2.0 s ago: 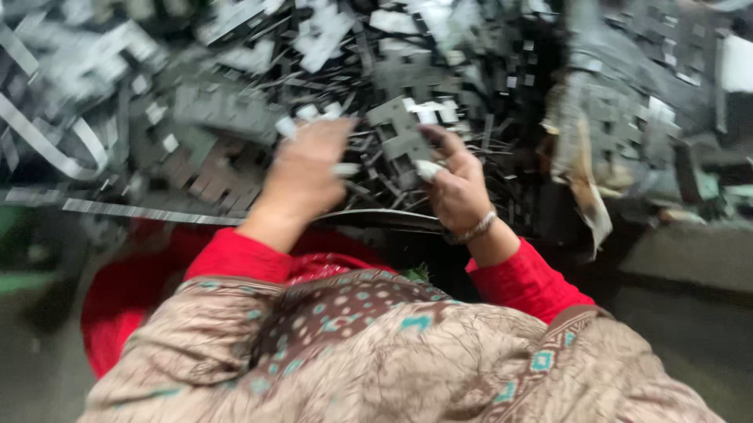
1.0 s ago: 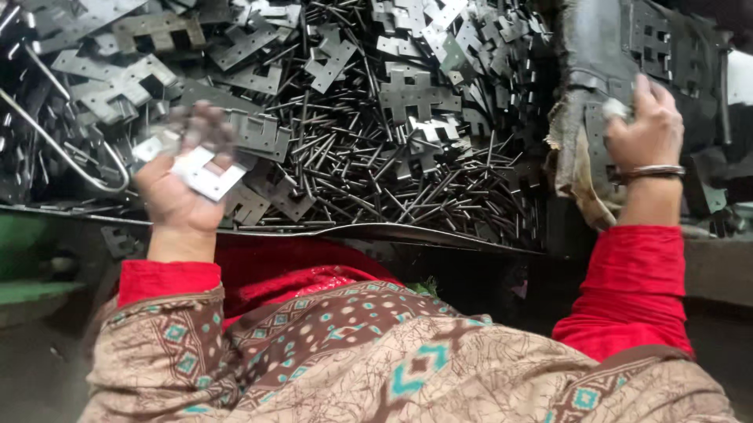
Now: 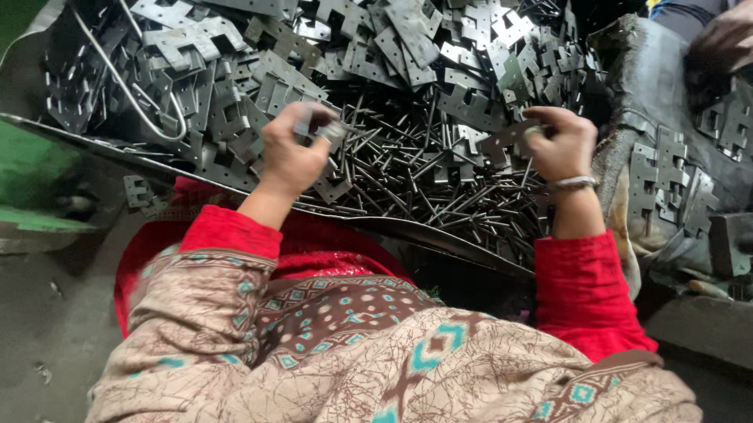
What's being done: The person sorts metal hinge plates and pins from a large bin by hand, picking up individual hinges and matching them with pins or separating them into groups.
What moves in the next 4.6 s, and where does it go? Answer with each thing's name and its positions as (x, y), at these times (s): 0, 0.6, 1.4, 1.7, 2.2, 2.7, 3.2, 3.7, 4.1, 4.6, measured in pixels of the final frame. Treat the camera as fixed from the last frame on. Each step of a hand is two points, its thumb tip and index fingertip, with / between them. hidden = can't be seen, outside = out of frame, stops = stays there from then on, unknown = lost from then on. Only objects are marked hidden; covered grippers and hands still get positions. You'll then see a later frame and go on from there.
notched steel hinge plate: (309, 121) (378, 172) (601, 127) (714, 167) hidden hidden hidden hidden hidden hidden
notched steel hinge plate: (508, 140) (390, 184) (615, 128) (727, 164) hidden hidden hidden hidden hidden hidden
notched steel hinge plate: hidden hidden hidden (319, 138) (290, 97) (415, 177) (420, 174) (340, 136) (396, 160) (704, 125)
notched steel hinge plate: hidden hidden hidden hidden (458, 102) (456, 116) (491, 158) (474, 138) (407, 169) (714, 125)
left hand: (330, 133)/(335, 124) (396, 168)/(392, 158) (334, 149)/(325, 111) (329, 149)/(320, 137) (245, 63)/(252, 47) (397, 179)/(400, 175) (408, 173)/(406, 174) (362, 149)/(366, 123) (410, 164)/(414, 166) (311, 120)/(281, 98)
right hand: (538, 129)/(532, 103) (399, 209)/(391, 178) (607, 162)/(617, 134) (714, 188)/(751, 163) (476, 123)/(476, 100) (445, 125)/(453, 87) (508, 152)/(497, 135) (485, 163)/(490, 126) (422, 197)/(403, 164) (694, 151)/(724, 120)

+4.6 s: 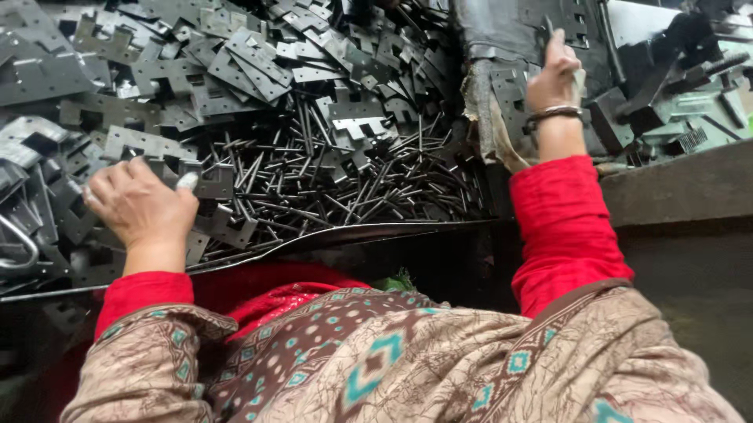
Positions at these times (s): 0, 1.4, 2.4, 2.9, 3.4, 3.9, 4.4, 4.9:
notched steel hinge plate: (207, 182) (216, 160) (435, 60) hidden hidden hidden hidden hidden
notched steel hinge plate: hidden (399, 96) (442, 57) hidden hidden hidden hidden hidden
notched steel hinge plate: hidden hidden hidden (238, 218) (112, 133) (282, 164) (167, 172) (277, 176)
notched steel hinge plate: hidden hidden hidden hidden (334, 115) (367, 124) (358, 120) (285, 167)
left hand: (185, 180)/(139, 172) (229, 155)/(229, 151) (262, 200)/(222, 156) (224, 209)/(222, 202) (144, 172)/(115, 123) (266, 165)/(266, 161) (180, 149)/(182, 140) (267, 210)/(273, 189)
right hand: (548, 67)/(559, 31) (414, 72)/(387, 53) (460, 89)/(443, 69) (533, 43)/(537, 24) (341, 126)/(329, 97) (365, 126)/(361, 111) (362, 108)/(350, 94) (316, 181)/(294, 146)

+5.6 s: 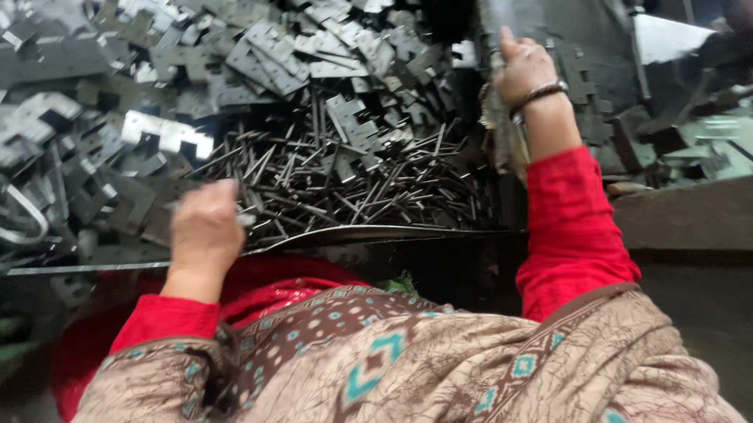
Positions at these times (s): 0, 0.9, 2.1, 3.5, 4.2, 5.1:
notched steel hinge plate: hidden (232, 189) (251, 183) hidden hidden hidden
notched steel hinge plate: hidden (354, 84) (267, 186) hidden hidden hidden
notched steel hinge plate: hidden hidden hidden (131, 158) (223, 136) (513, 23)
notched steel hinge plate: hidden hidden hidden (358, 151) (374, 101) (527, 19)
notched steel hinge plate: hidden hidden hidden (234, 234) (234, 234) (270, 222)
left hand: (230, 205)/(234, 192) (212, 193)/(193, 160) (243, 164)/(263, 155) (144, 158)/(107, 119) (264, 146)/(264, 146) (248, 215)/(250, 200)
right hand: (500, 62)/(503, 30) (346, 95)/(355, 79) (285, 199)/(258, 158) (372, 155)/(366, 122) (390, 115)/(384, 99) (527, 51)/(537, 22)

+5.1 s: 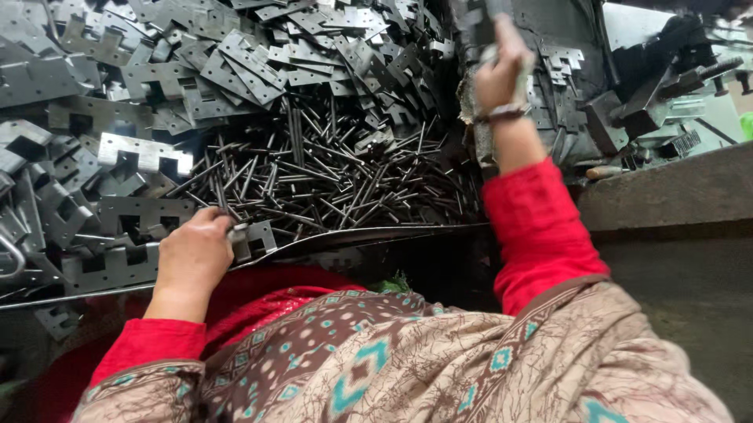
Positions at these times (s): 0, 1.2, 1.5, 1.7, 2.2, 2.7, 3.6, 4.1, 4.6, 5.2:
notched steel hinge plate: (251, 241) (287, 194) (286, 194) (252, 192) (164, 251) (227, 259) (303, 220) (316, 211) (325, 186) (508, 40)
notched steel hinge plate: hidden hidden hidden hidden (357, 22) (327, 121) (307, 204) (321, 197) (355, 162) (521, 34)
left hand: (229, 236)/(230, 220) (303, 187)/(305, 183) (296, 186)/(297, 186) (271, 187)/(272, 177) (168, 222)/(169, 210) (220, 237)/(235, 213) (240, 252)/(221, 225) (234, 252)/(215, 220) (206, 237)/(197, 219) (235, 238)/(252, 220)
right hand: (490, 52)/(496, 23) (298, 126)/(277, 125) (252, 102)/(230, 47) (256, 95)/(232, 68) (360, 68)/(349, 33) (334, 111)/(328, 96) (327, 214)/(299, 187) (333, 207)/(315, 182) (365, 175)/(348, 144) (514, 55)/(524, 18)

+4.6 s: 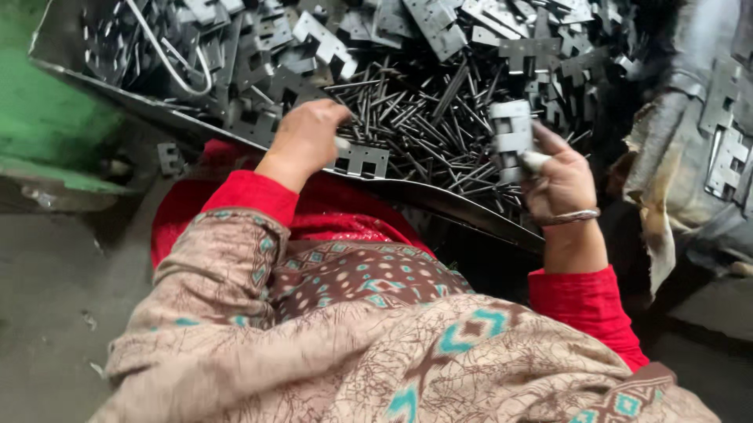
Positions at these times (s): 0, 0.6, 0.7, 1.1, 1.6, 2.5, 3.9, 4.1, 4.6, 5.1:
notched steel hinge plate: (502, 143) outside outside hidden hidden hidden hidden hidden hidden hidden
notched steel hinge plate: (519, 139) outside outside hidden hidden hidden hidden hidden hidden hidden
notched steel hinge plate: (360, 161) (367, 161) (364, 161) (329, 113) (387, 155) (390, 145) (519, 107) (680, 104) hidden hidden
notched steel hinge plate: hidden hidden hidden hidden (533, 51) (544, 102) (554, 102) (714, 100) hidden hidden
notched steel hinge plate: (296, 92) (296, 92) (296, 92) (296, 92) (296, 92) (296, 92) hidden hidden (301, 60) (355, 82)
left hand: (343, 139)/(345, 119) (363, 153)/(385, 145) (358, 156)/(381, 143) (338, 92)/(336, 70) (378, 149)/(386, 146) (367, 144)/(376, 139) (330, 103)/(322, 98) (370, 138)/(386, 136) (256, 22)/(289, 3) (383, 85)/(375, 64)
right hand: (524, 156)/(521, 118) outside outside outside (552, 75)/(552, 23) (561, 118)/(562, 101) (569, 134)/(569, 101) (702, 134)/(736, 96) (624, 110)/(649, 74) (489, 47)/outside

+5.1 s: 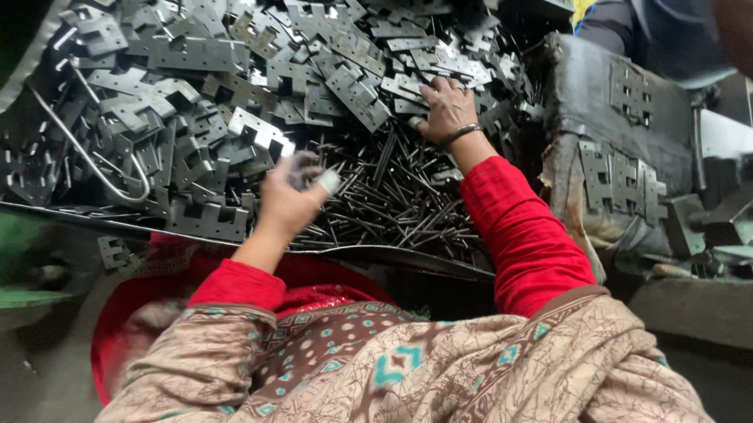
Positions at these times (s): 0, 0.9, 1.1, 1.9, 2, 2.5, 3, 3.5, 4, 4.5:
notched steel hinge plate: (305, 174) (295, 185) (300, 175) (294, 190) (311, 205) (371, 210) (451, 188) (630, 145) hidden hidden
notched steel hinge plate: hidden (446, 65) (431, 103) (426, 176) (405, 187) (383, 203) (463, 185) (639, 142) hidden hidden
notched steel hinge plate: (207, 220) (207, 220) (207, 220) (207, 220) (207, 220) (207, 220) (245, 171) (241, 195) (293, 199) (285, 190)
notched steel hinge plate: hidden hidden hidden hidden hidden hidden hidden (341, 201) (341, 201) (355, 219)
left hand: (330, 175)/(321, 158) (307, 182)/(309, 172) (312, 172)/(313, 165) (309, 171)/(310, 157) (319, 193)/(326, 174) (358, 217)/(348, 189) (251, 187)/(249, 182) (198, 189)/(230, 185) (280, 202)/(289, 195) (293, 200)/(290, 190)
right hand: (417, 126)/(423, 86) (458, 92)/(457, 72) (442, 127)/(440, 111) (430, 179)/(425, 148) (411, 192)/(404, 153) (401, 209)/(387, 171) (476, 204)/(468, 168) (624, 172)/(641, 127) (416, 193)/(404, 163) (377, 213)/(373, 203)

